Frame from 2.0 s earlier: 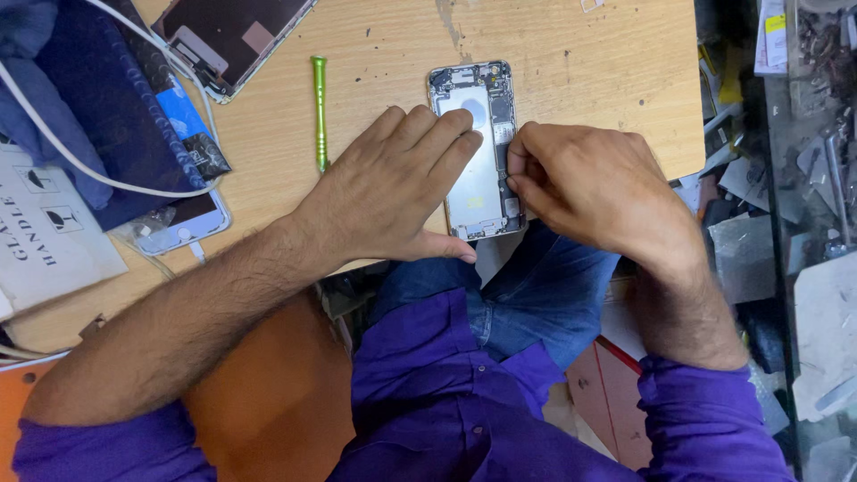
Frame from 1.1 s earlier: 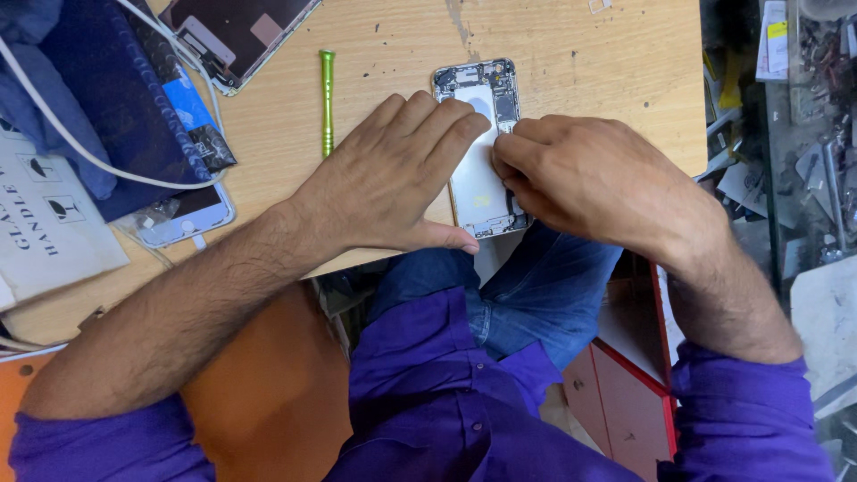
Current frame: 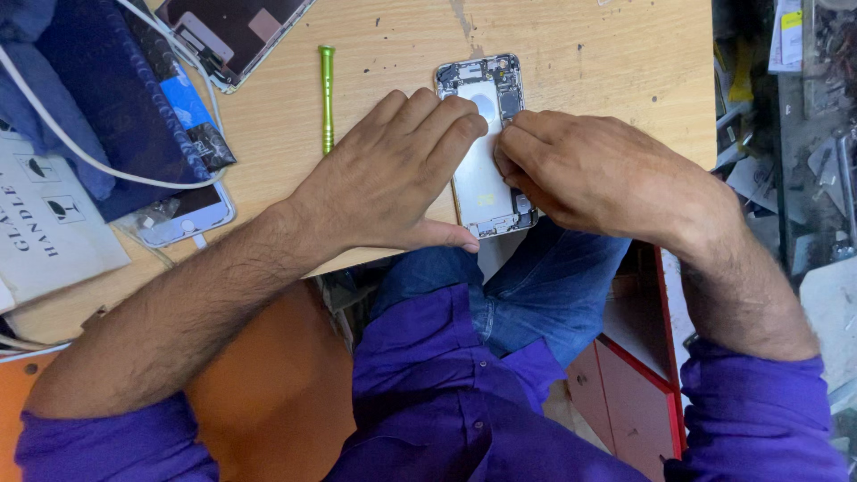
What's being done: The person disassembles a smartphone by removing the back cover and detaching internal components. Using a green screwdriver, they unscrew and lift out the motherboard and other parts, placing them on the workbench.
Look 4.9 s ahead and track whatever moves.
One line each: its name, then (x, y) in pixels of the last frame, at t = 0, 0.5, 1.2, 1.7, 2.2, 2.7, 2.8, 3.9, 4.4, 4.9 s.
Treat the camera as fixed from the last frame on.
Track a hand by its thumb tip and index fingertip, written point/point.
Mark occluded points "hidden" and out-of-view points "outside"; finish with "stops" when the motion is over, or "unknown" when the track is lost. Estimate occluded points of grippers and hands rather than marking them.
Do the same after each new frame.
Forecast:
silver phone housing: (485, 147) (483, 145) (481, 145) (483, 147) (485, 146) (475, 177) (477, 177) (473, 189) (473, 174) (472, 177)
phone motherboard: (510, 107) (510, 107) (510, 107) (510, 107) (494, 118) (479, 147) (482, 147) hidden (466, 140) (464, 142)
left hand: (471, 254)/(469, 121) (471, 255)/(471, 120) (473, 251)/(476, 122) (475, 246)/(476, 125) (485, 235)/(466, 153) (458, 167)/(450, 130) (449, 171)/(446, 139) (459, 148)/(475, 126) (447, 166)/(465, 88) (374, 79)/(377, 76)
right hand: (514, 180)/(522, 158) (538, 156)/(542, 126) (517, 191)/(517, 163) (516, 194)/(505, 179) (547, 155)/(545, 130) (531, 139)/(520, 122) (526, 142)/(523, 125) (500, 162)/(506, 123) (497, 166)/(502, 133) (491, 145)/(496, 133)

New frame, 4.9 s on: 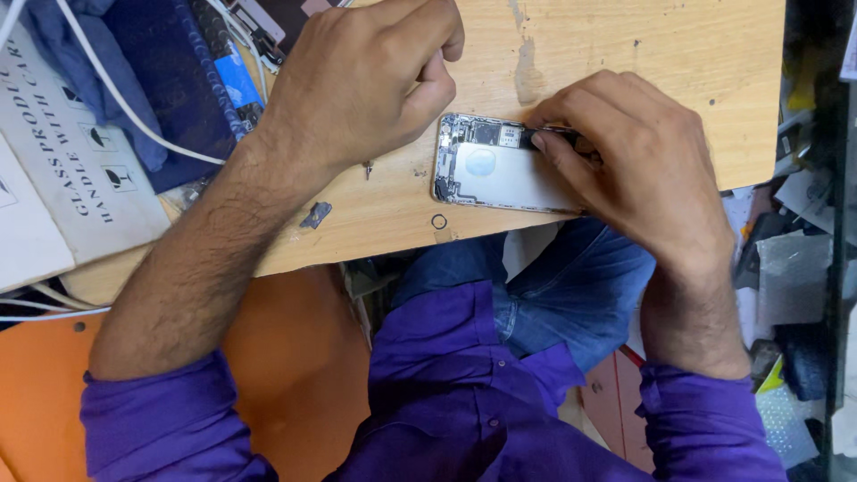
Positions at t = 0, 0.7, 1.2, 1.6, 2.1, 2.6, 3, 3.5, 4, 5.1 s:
silver phone housing: (514, 166) (510, 177) (514, 168) (518, 164) (518, 163) (517, 163) (522, 162) (525, 160) (524, 162) (526, 145)
phone motherboard: (509, 135) (509, 135) (509, 135) (509, 135) (509, 135) (509, 135) (509, 135) (509, 135) (509, 135) (522, 117)
left hand: (425, 61)/(428, 57) (444, 139)/(437, 77) (460, 138)/(449, 83) (478, 150)/(473, 84) (473, 147)/(477, 87) (475, 148)/(475, 94) (475, 151)/(477, 92) (461, 132)/(458, 126) (464, 133)/(454, 130) (482, 128)/(477, 127)
right hand: (537, 135)/(544, 122) (497, 146)/(495, 118) (513, 132)/(495, 122) (513, 126)/(515, 105) (520, 116)/(535, 111) (571, 96)/(592, 83) (617, 86)/(651, 74) (645, 92)/(635, 96) (588, 146)/(575, 128) (551, 139)/(555, 121)

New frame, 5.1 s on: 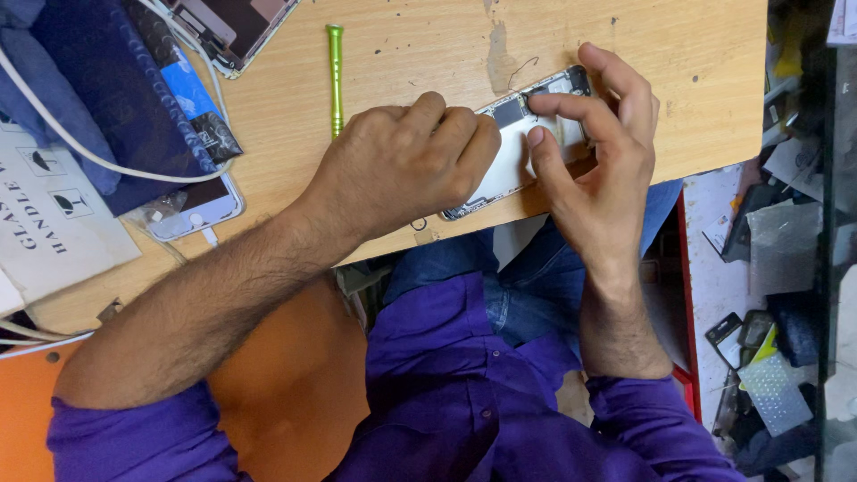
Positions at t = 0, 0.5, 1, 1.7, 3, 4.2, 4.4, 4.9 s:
silver phone housing: (509, 145) (510, 149) (508, 166) (504, 160) (505, 149) (514, 138) stops
phone motherboard: (503, 115) (507, 119) (497, 135) (486, 133) (490, 154) (484, 140) (476, 153) (465, 163)
left hand: (462, 128)/(457, 129) (460, 131)/(452, 132) (501, 158)/(494, 106) (450, 129)/(473, 111) (437, 115)/(462, 115) (454, 155)/(446, 139) (450, 163)/(449, 146) (447, 169)/(449, 150)
right hand: (534, 136)/(538, 117) (529, 134)/(538, 114) (513, 148)/(522, 106) (519, 140)/(520, 107) (532, 155)/(543, 141) (530, 129)/(548, 103) (546, 129)/(565, 89) (457, 185)/(474, 178)

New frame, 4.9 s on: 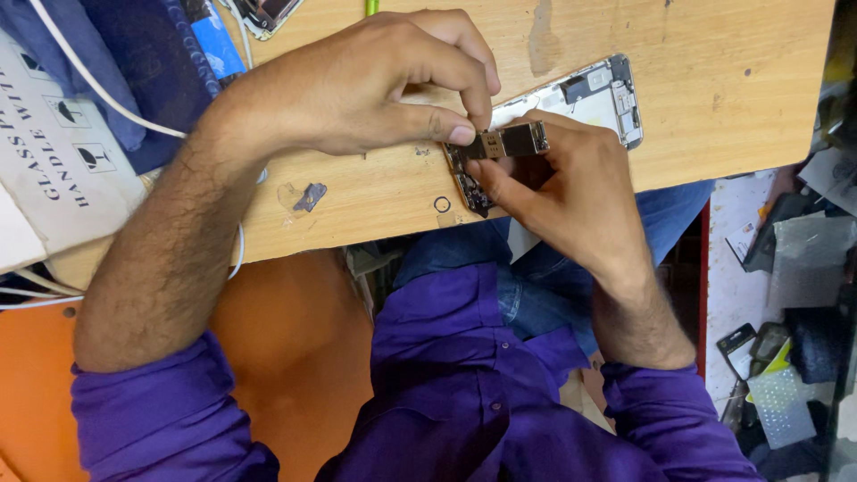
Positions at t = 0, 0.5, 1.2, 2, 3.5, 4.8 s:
phone motherboard: (493, 143) (507, 145) (505, 148) (487, 143) (491, 138) (759, 62)
left hand: (475, 147)/(478, 128) (475, 141)/(484, 121) (479, 134)/(479, 122) (474, 132)/(476, 117) (467, 132)/(469, 114) outside/(437, 44)
right hand: (481, 168)/(499, 161) (482, 163)/(487, 154) (478, 177)/(480, 157) (467, 170)/(475, 158) (463, 163)/(481, 155) (748, 87)/(786, 70)

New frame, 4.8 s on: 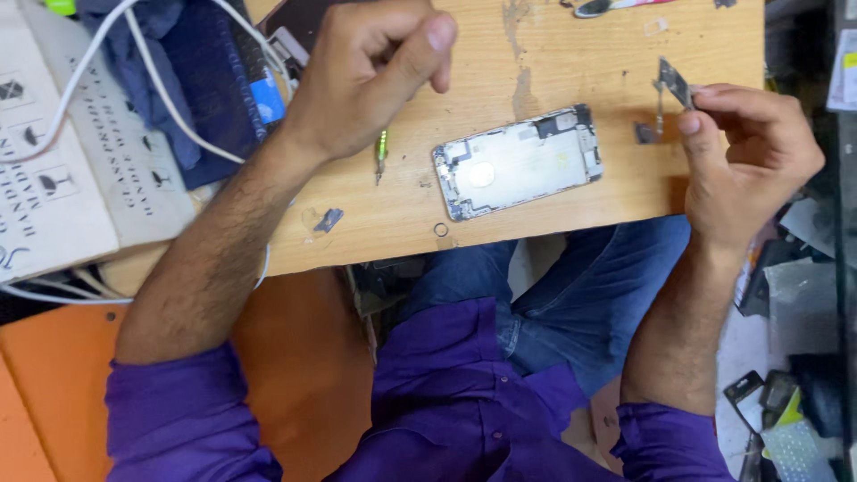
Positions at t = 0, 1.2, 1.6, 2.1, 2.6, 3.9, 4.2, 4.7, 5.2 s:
silver phone housing: (517, 162) (517, 162) (517, 162) (517, 162) (517, 162) (517, 162) (517, 162) (517, 162) (532, 137)
phone motherboard: (675, 86) (698, 111) (686, 105) (717, 111) (734, 70) (738, 57) stops
green screwdriver: (383, 145) (383, 145) (383, 145) (383, 145) (383, 145) (383, 145) (391, 106) (523, 173) (712, 0)
left hand: (440, 38)/(429, 83) (472, 81)/(423, 98) (463, 78)/(415, 102) (457, 84)/(413, 106) (441, 73)/(399, 101) (413, 75)/(353, 74) (401, 82)/(377, 85) (508, 177)/(495, 177) (518, 192)/(507, 68)
right hand: (685, 111)/(713, 97) (692, 144)/(709, 137) (697, 133)/(710, 125) (718, 137)/(727, 132) (740, 115)/(747, 103) (601, 165)/(611, 166) (618, 166)/(625, 170) (503, 206)/(547, 123) (701, 12)/outside

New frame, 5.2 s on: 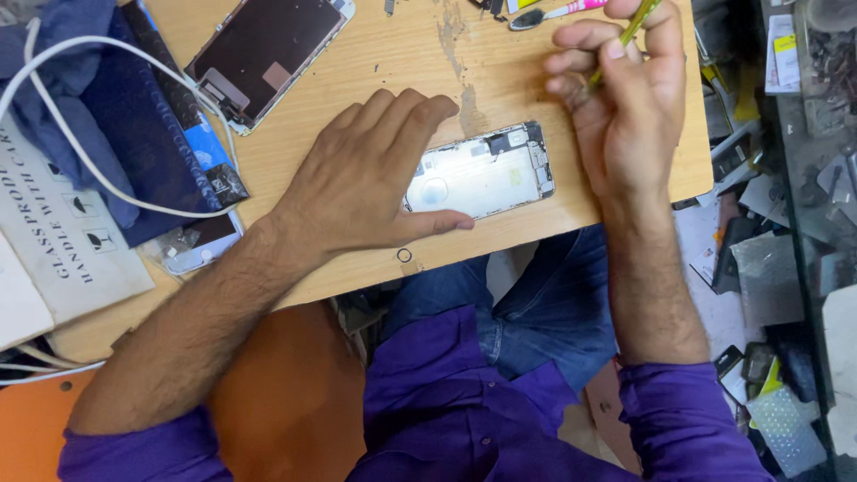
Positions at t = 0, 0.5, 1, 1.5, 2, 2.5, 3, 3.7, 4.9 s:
green screwdriver: (627, 37) (540, 100) (529, 108) (525, 113) (519, 120) (517, 115) (512, 119) (515, 123) (701, 54)
left hand: (469, 227)/(441, 107) (450, 232)/(451, 129) (454, 234)/(444, 134) stops
right hand: (623, 38)/(620, 10) (524, 121)/(606, 53) (514, 124)/(572, 61) (510, 129)/(555, 76) (503, 156)/(545, 100) (512, 131)/(544, 78) (499, 139)/(529, 85) (516, 126)/(536, 82) (699, 43)/(743, 1)

